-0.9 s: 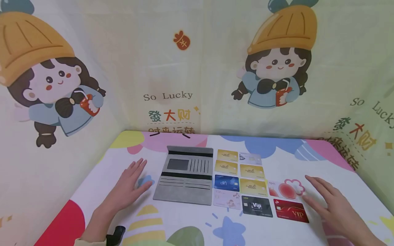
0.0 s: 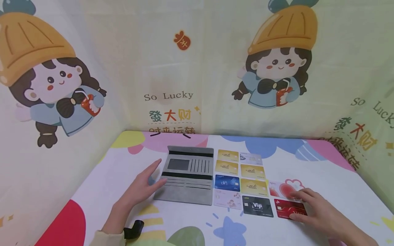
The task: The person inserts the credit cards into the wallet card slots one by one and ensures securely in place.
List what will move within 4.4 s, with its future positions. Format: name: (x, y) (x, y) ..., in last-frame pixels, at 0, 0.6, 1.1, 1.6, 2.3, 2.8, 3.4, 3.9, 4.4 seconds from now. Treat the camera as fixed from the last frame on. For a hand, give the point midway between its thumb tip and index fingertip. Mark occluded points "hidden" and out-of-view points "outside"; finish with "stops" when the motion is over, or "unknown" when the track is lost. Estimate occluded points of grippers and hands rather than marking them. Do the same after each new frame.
red VIP card: (291, 210) (291, 210) (291, 211) (292, 210) (295, 209) (286, 198) (256, 183) (241, 177) (228, 174)
left hand: (163, 171) (168, 173) (168, 178) (167, 182) stops
right hand: (290, 208) (291, 212) (292, 213) (292, 211) (295, 205) (288, 195) (258, 181) (243, 175) (230, 172)

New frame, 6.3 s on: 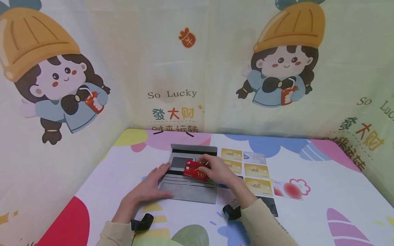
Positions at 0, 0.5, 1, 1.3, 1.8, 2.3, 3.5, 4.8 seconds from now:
red VIP card: (196, 170) (187, 171) (180, 173) (177, 174) (176, 175) (176, 177) (175, 181) (175, 182)
right hand: (196, 167) (186, 168) (179, 170) (177, 171) (176, 172) (174, 175) (174, 182) (171, 185)

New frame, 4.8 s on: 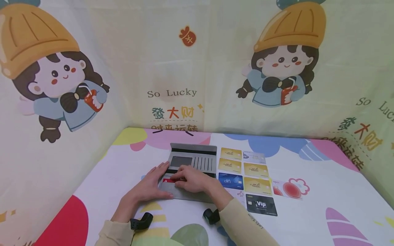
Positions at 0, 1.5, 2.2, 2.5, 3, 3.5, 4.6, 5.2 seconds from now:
right hand: (171, 184) (183, 177) (204, 176) (211, 176) (218, 175) (225, 171) (237, 177) (244, 183)

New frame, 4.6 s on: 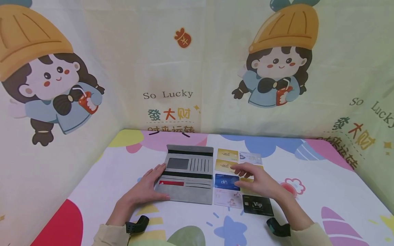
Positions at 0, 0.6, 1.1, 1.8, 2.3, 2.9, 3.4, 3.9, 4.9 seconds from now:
right hand: (234, 178) (240, 184) (245, 190) (250, 200) (251, 207) (253, 209) (253, 209) (252, 208) (253, 203)

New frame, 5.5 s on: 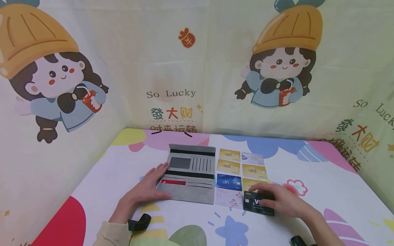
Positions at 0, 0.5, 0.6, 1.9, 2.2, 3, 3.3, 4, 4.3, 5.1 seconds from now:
black VIP card: (259, 203) (255, 198) (253, 197) (227, 180) (222, 178) (209, 173) (205, 171) (199, 169) (195, 169) (184, 170)
right hand: (254, 200) (251, 195) (249, 193) (224, 176) (218, 175) (206, 169) (203, 167) (197, 164) (193, 165) (182, 166)

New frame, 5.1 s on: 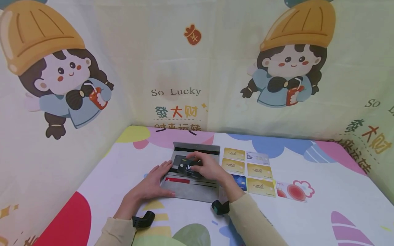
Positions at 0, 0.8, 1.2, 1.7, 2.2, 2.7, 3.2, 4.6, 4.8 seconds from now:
black VIP card: (189, 168) (183, 167) (181, 168) (181, 170) (179, 171) (179, 172) (178, 173) (177, 174) (177, 176)
right hand: (187, 164) (181, 163) (179, 163) (179, 166) (177, 168) (176, 169) (176, 171) (176, 176) (176, 176)

